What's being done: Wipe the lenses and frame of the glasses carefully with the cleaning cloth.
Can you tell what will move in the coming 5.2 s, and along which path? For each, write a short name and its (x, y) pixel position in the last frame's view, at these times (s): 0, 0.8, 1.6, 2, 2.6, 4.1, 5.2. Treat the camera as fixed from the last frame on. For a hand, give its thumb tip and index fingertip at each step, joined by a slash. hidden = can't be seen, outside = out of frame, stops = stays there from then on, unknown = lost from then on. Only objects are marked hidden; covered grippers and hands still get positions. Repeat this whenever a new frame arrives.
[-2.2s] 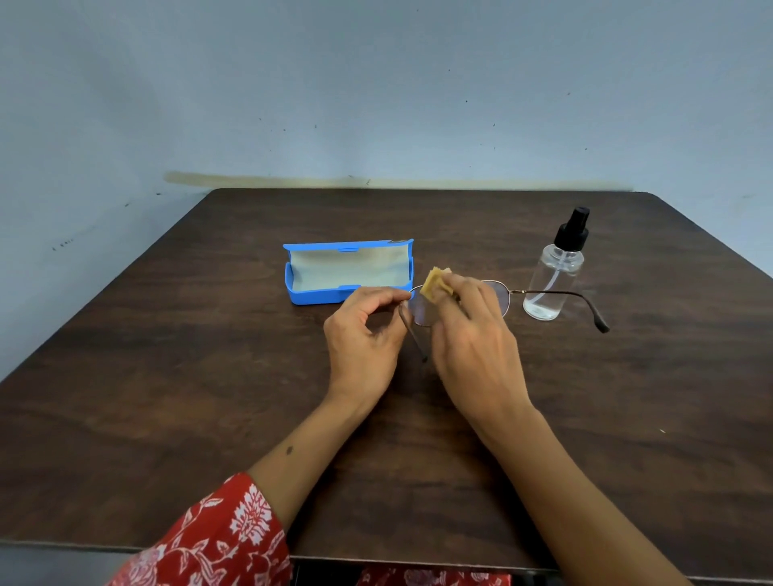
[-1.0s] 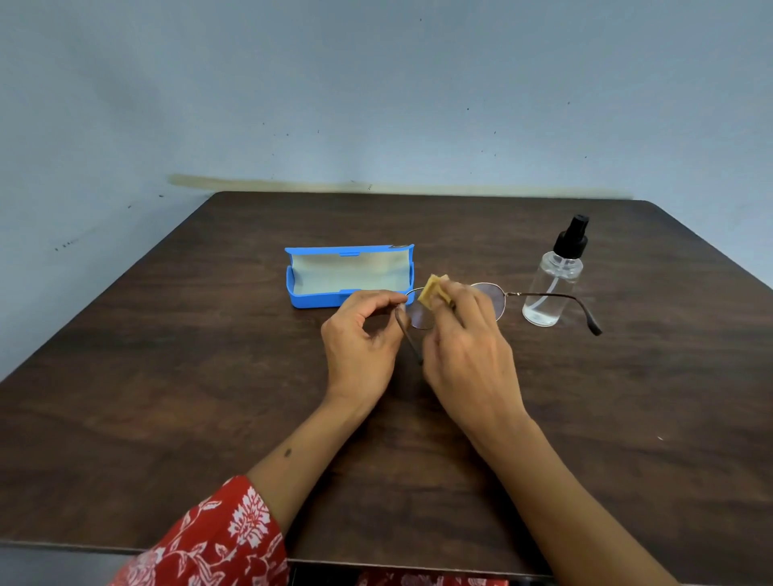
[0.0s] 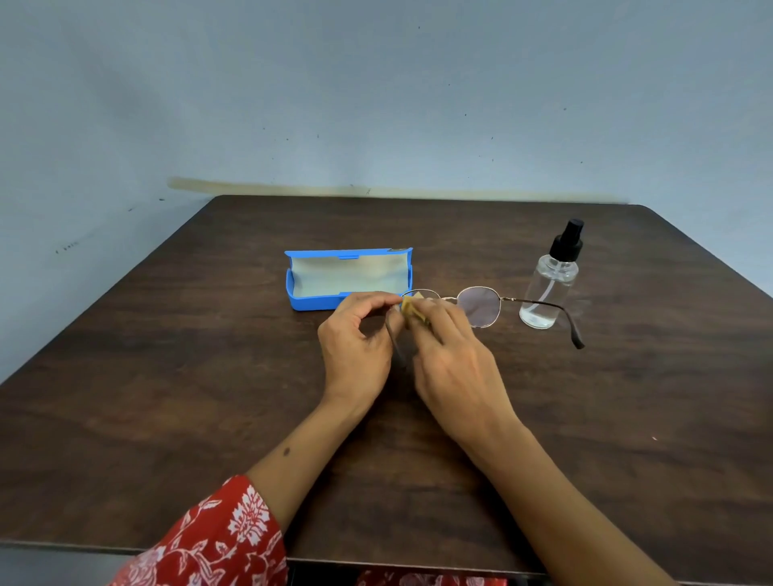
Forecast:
thin metal-framed eyeglasses: (453, 301) (460, 300) (457, 298) (442, 284) (446, 311) (439, 304) (436, 302)
folded yellow cleaning cloth: (412, 308) (429, 292) (420, 292) (414, 297) (410, 312) stops
right hand: (431, 339)/(413, 308) (440, 345)/(435, 300) (423, 329)/(421, 296) (414, 322)/(410, 297) (428, 366)/(411, 335) (406, 338)/(394, 312) (415, 342)/(399, 318)

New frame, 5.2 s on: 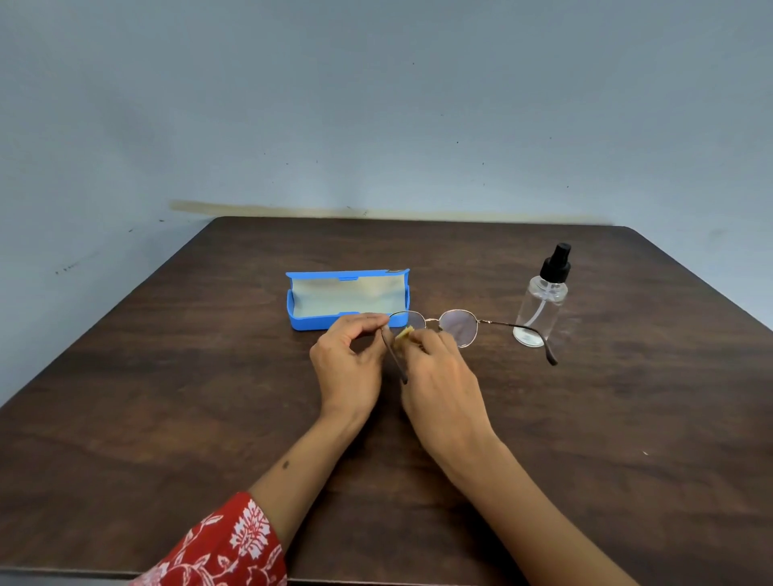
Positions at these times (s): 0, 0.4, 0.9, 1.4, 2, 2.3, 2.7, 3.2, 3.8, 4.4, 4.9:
folded yellow cleaning cloth: (405, 335) (470, 333) (467, 326) (471, 330) (464, 333) (462, 334) (452, 335) (451, 337) (456, 336) (469, 334) (457, 334)
right hand: (413, 360)/(398, 337) (480, 354)/(468, 338) (476, 360)/(465, 326) (481, 361)/(471, 332) (474, 361)/(465, 332) (474, 362)/(463, 332) (468, 365)/(456, 334) (467, 366)/(456, 337) (472, 364)/(460, 335) (480, 360)/(469, 332) (471, 365)/(461, 337)

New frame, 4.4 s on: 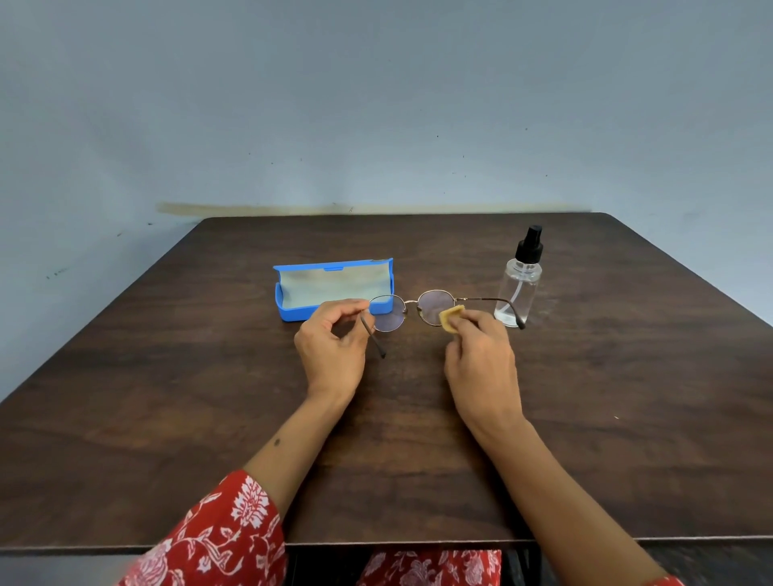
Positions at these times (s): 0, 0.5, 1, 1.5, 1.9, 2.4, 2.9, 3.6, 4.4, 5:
thin metal-framed eyeglasses: (412, 303) (415, 307) (415, 307) (419, 309) (422, 313) (425, 310) (422, 310) (417, 305) (421, 309) (427, 314)
folded yellow cleaning cloth: (451, 318) (439, 319) (437, 319) (447, 315) (437, 310) (455, 310) (442, 312) (456, 317) (442, 316) (441, 310)
left hand: (368, 315)/(368, 302) (369, 316)/(370, 302) (369, 318)/(370, 304) (373, 318)/(374, 304) (378, 323)/(379, 308) (380, 321)/(381, 306) (376, 320)/(378, 304) (372, 316)/(373, 301) (375, 319)/(377, 303) (384, 325)/(385, 310)

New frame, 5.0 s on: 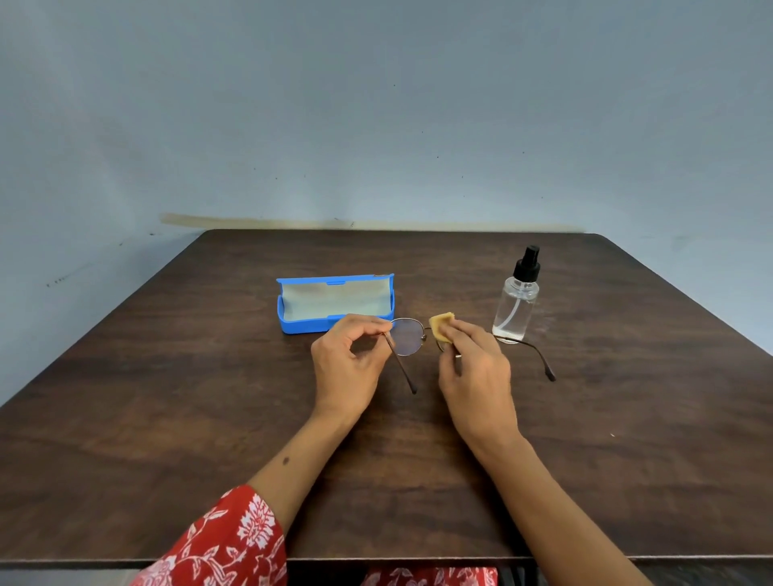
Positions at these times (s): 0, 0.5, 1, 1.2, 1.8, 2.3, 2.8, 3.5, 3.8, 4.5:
thin metal-framed eyeglasses: (428, 330) (428, 328) (419, 324) (420, 324) (414, 321) (425, 327) (420, 339) (433, 305) (439, 305) (418, 290)
folded yellow cleaning cloth: (441, 326) (455, 331) (445, 335) (448, 336) (467, 338) (483, 319) (473, 332) (467, 333) (460, 340) (385, 297)
left hand: (385, 340)/(387, 325) (383, 338)/(386, 322) (374, 334)/(377, 318) (375, 336)/(379, 319) (369, 332)/(371, 317) (374, 330)/(379, 324) (367, 339)/(374, 322) (385, 298)/(388, 300) (396, 290)/(398, 293) (365, 289)/(376, 292)
right hand: (450, 350)/(446, 326) (462, 356)/(457, 332) (458, 361)/(448, 335) (460, 363)/(448, 337) (473, 358)/(465, 338) (478, 331)/(479, 321) (471, 335)/(477, 341) (463, 343)/(468, 329) (460, 343)/(461, 334) (394, 301)/(384, 296)

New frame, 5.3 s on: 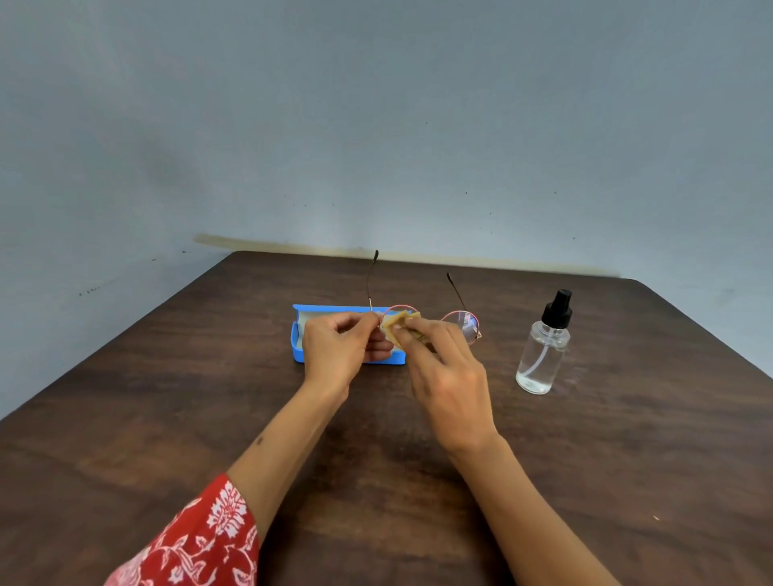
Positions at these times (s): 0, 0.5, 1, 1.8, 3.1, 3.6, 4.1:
folded yellow cleaning cloth: (397, 325) (391, 328) (414, 314) (415, 315) (391, 330) (408, 326) (395, 320)
right hand: (411, 339)/(402, 323) (392, 351)/(391, 327) (418, 343)/(416, 315) (422, 349)/(415, 321) (403, 360)/(395, 333) (410, 350)/(407, 329) (402, 353)/(399, 325)

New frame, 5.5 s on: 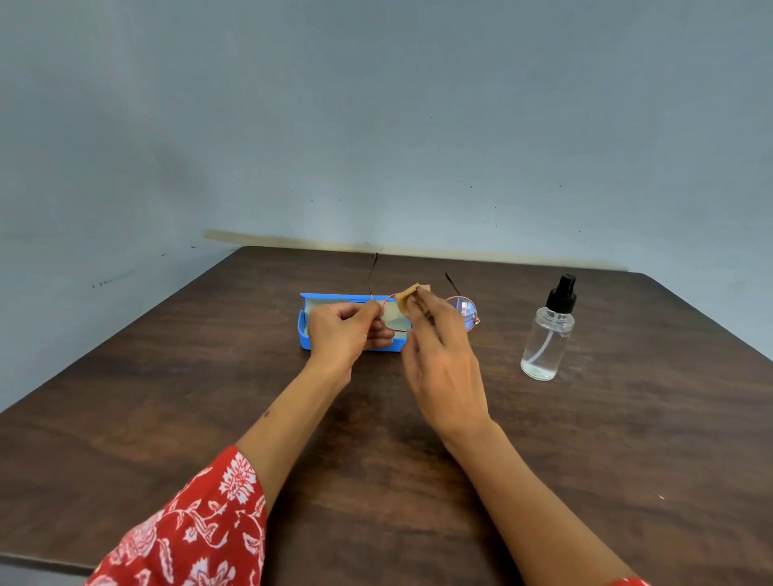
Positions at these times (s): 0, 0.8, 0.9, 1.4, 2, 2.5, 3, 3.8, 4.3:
thin metal-framed eyeglasses: (432, 314) (434, 317) (432, 317) (418, 304) (414, 305) stops
folded yellow cleaning cloth: (411, 298) (412, 301) (391, 315) (404, 316) (450, 299) (460, 294) (451, 297) (449, 297) (466, 301)
left hand: (376, 305)/(382, 315) (377, 307)/(384, 316) (376, 307)/(384, 317) (366, 301)/(371, 309) stops
right hand: (417, 338)/(413, 302) (418, 340)/(417, 304) (405, 348)/(398, 317) (413, 347)/(409, 318) (451, 332)/(452, 299) (458, 329)/(462, 289) (452, 332)/(452, 293) (448, 331)/(452, 292) (462, 330)/(469, 293)

